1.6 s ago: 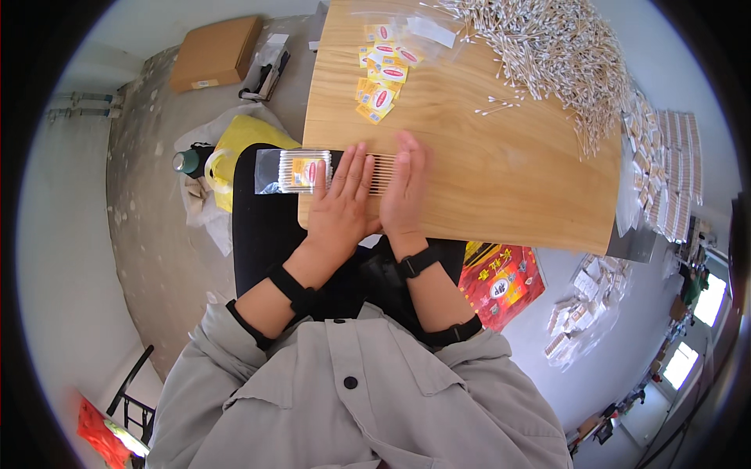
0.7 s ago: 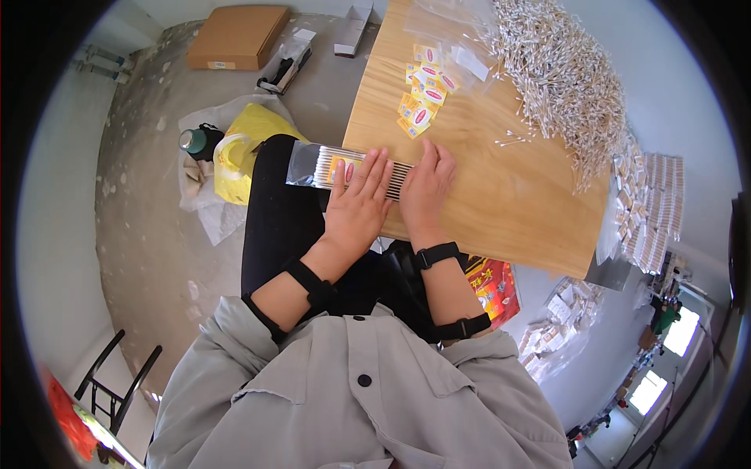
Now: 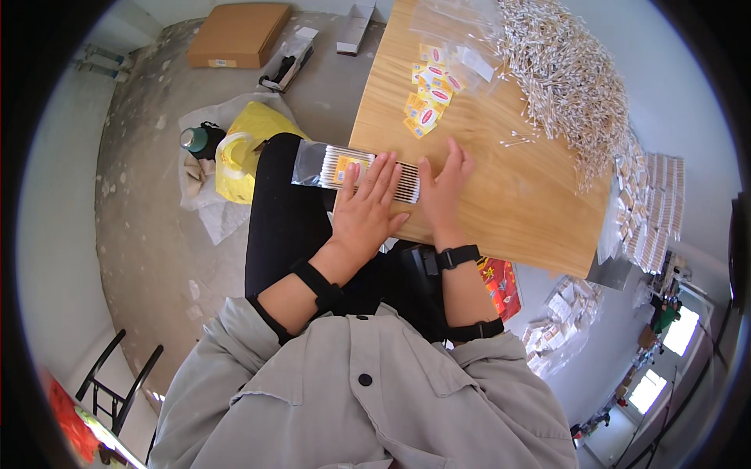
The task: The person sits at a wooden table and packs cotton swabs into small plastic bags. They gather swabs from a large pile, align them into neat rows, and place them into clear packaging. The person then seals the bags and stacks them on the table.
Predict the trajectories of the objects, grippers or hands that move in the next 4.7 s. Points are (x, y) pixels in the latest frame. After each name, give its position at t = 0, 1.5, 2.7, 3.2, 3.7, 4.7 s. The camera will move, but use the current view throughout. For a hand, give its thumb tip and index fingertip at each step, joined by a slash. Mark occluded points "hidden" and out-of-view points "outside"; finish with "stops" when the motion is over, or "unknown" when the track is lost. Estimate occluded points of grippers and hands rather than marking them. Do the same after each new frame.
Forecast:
row of cotton swabs: (400, 182) (392, 178) (372, 173) (380, 176) hidden hidden
single cotton swab: hidden (465, 141) (465, 141) (465, 141) (465, 141) (451, 178)
left hand: (404, 216)/(396, 166) (313, 151)/(289, 138) (322, 143)/(328, 150) (322, 141)/(329, 148) (324, 145)/(328, 150) (443, 199)/(452, 158)
right hand: (422, 161)/(449, 140) (425, 154)/(431, 134) (400, 145)/(405, 123) (416, 162)/(413, 143) (378, 155)/(384, 135) (497, 150)/(508, 134)

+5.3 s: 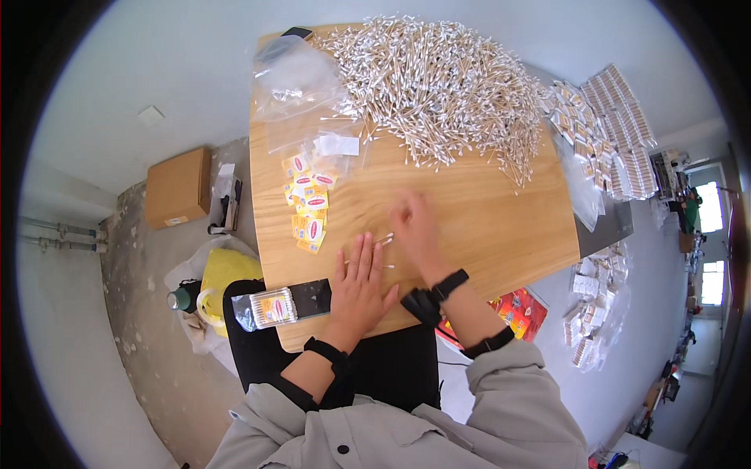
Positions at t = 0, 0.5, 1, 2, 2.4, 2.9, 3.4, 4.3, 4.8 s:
row of cotton swabs: hidden (401, 169) (395, 184) (363, 248) (374, 256) (385, 261) (385, 265) (384, 274) (378, 274)
left hand: (395, 287)/(380, 245) (396, 287)/(382, 246) (395, 286)/(386, 248) (391, 311)/(386, 272) (391, 311)/(383, 270) (402, 306)/(373, 248) unknown
right hand: (391, 212)/(397, 193) (415, 186)/(418, 169) (438, 165)/(457, 151) (372, 229)/(367, 220) (388, 238)/(388, 228) (410, 256)/(403, 245) (398, 233)/(398, 226) (393, 238)/(387, 232) (424, 244)/(416, 236)

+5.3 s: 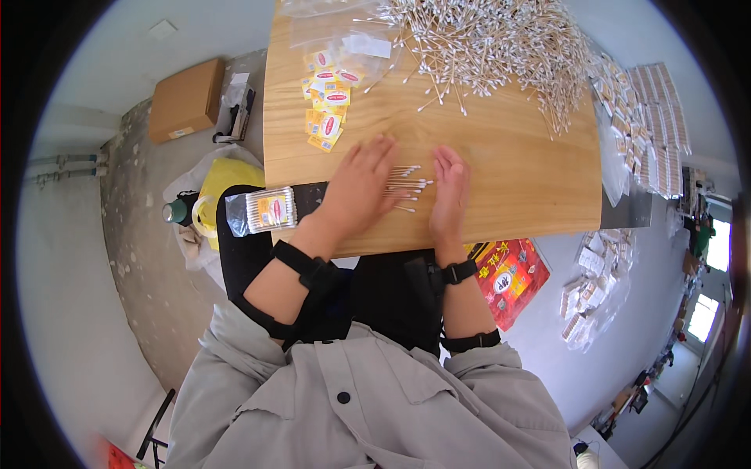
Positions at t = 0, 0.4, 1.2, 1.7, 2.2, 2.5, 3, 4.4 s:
row of cotton swabs: (401, 186) (394, 189) (393, 187) (393, 187) (393, 188) (393, 191) (395, 193) (375, 194)
left hand: (396, 198)/(394, 148) (396, 231)/(381, 156) (400, 233)/(379, 161) unknown
right hand: (457, 165)/(444, 147) (423, 173)/(428, 154) (414, 186)/(414, 179) (411, 182)/(413, 177) (413, 177)/(419, 172) (412, 174)/(425, 155) (432, 167)/(427, 153) (409, 170)/(403, 149)

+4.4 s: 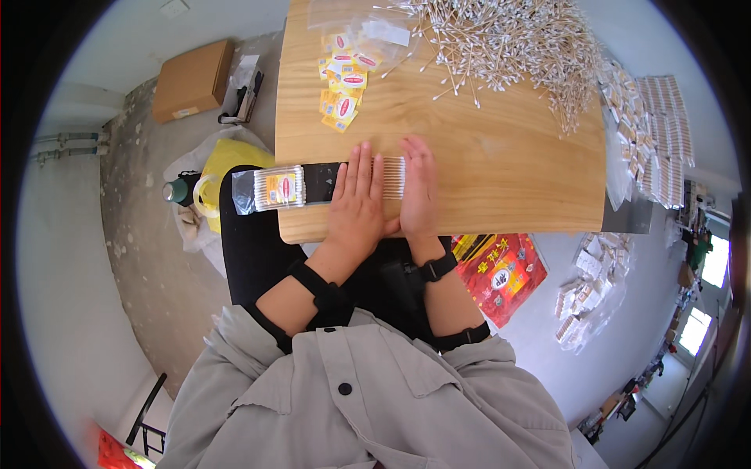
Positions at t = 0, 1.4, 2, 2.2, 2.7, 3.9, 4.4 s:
clear swab bag with yellow label: (276, 189) (276, 189) (276, 189) (276, 189) (276, 189) (292, 184) (291, 184)
row of cotton swabs: (386, 178) (350, 180) (336, 181) (332, 180) (346, 180) (329, 181) (314, 181)
left hand: (399, 218)/(378, 154) (365, 217)/(338, 158) (361, 210)/(335, 158) (328, 202)/(306, 153) (367, 227)/(339, 168) (262, 167)/(274, 174) (259, 166)/(272, 172)
right hand: (422, 157)/(416, 136) (372, 154)/(366, 139) (361, 155)/(361, 124) (363, 156)/(360, 126) (368, 152)/(367, 122) (354, 147)/(352, 122) (330, 147)/(325, 122)

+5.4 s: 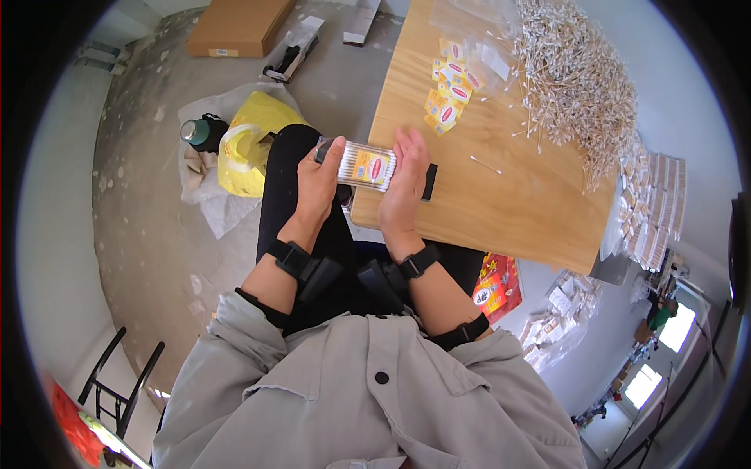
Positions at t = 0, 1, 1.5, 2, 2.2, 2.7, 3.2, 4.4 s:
clear swab bag with yellow label: (365, 165) (362, 165) (362, 165) (363, 166) (362, 166) (360, 165) (349, 159) (323, 177)
left hand: (340, 140)/(347, 146) (331, 134)/(341, 142) (338, 139)/(346, 145) (341, 138)/(346, 147) (329, 149)/(332, 162) (358, 155)/(353, 150) (363, 158)/(358, 150) (330, 166)/(335, 151)
right hand: (415, 152)/(403, 132) (430, 143)/(422, 121) (405, 138)/(401, 116) (407, 141)/(399, 122) (422, 138)/(410, 118) (421, 143)/(405, 123) (395, 135)/(393, 114) (375, 157)/(359, 128)

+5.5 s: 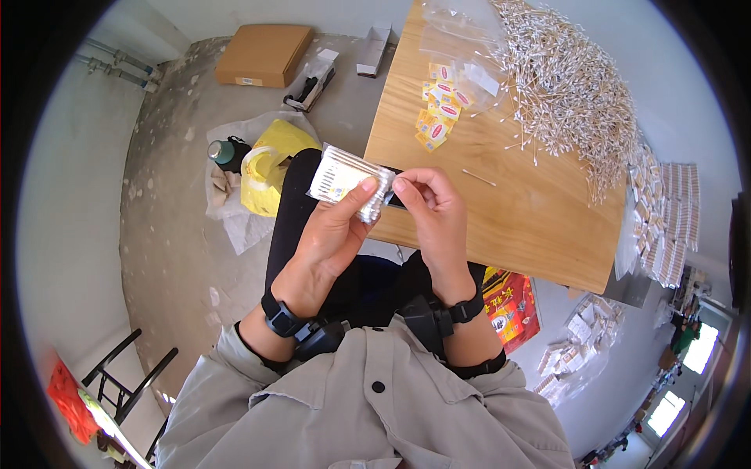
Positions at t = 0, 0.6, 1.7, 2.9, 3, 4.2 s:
clear swab bag with yellow label: (351, 184) (340, 180) (383, 180) (405, 205) (406, 206) (397, 207)
left hand: (366, 179)/(371, 169) (355, 172)/(359, 162) (384, 191)/(385, 175) (389, 203)/(389, 196) (389, 203)/(389, 197) (389, 206)/(392, 203)
right hand: (393, 184)/(398, 178) (362, 202)/(368, 200) (417, 190)/(422, 183) (424, 207)/(425, 201) (424, 207)/(425, 201) (414, 195)/(401, 200)

